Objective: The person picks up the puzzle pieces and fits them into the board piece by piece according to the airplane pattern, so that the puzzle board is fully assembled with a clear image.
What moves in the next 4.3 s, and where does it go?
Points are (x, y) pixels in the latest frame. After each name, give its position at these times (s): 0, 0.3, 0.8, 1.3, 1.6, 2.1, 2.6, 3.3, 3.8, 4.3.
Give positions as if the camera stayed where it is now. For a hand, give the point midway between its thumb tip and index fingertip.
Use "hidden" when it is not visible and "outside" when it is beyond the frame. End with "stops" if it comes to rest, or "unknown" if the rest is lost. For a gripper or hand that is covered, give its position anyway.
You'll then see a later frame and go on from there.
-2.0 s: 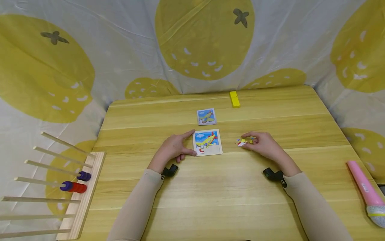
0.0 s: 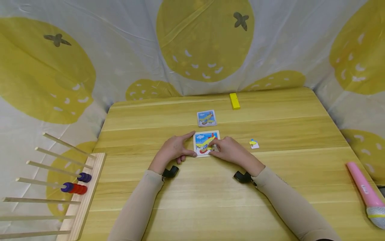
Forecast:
yellow, blue and white puzzle piece: (254, 144) (254, 144) (254, 144) (254, 144) (254, 144) (254, 145) (253, 144) (252, 144) (224, 149) (215, 150)
right hand: (205, 152) (203, 152) (202, 153) (228, 142) (247, 142) (250, 147) (250, 145) (249, 146) (222, 150) (213, 152)

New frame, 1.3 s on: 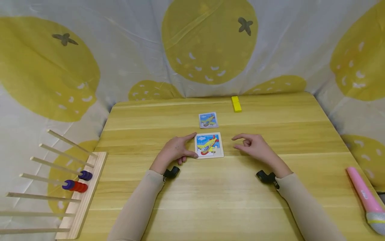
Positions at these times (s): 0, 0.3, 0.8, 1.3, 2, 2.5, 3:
yellow, blue and white puzzle piece: (255, 147) (255, 147) (255, 148) (254, 147) (254, 146) (226, 150) (216, 151)
right hand: (229, 144) (249, 145) (251, 149) (251, 147) (251, 148) (223, 152) (214, 153)

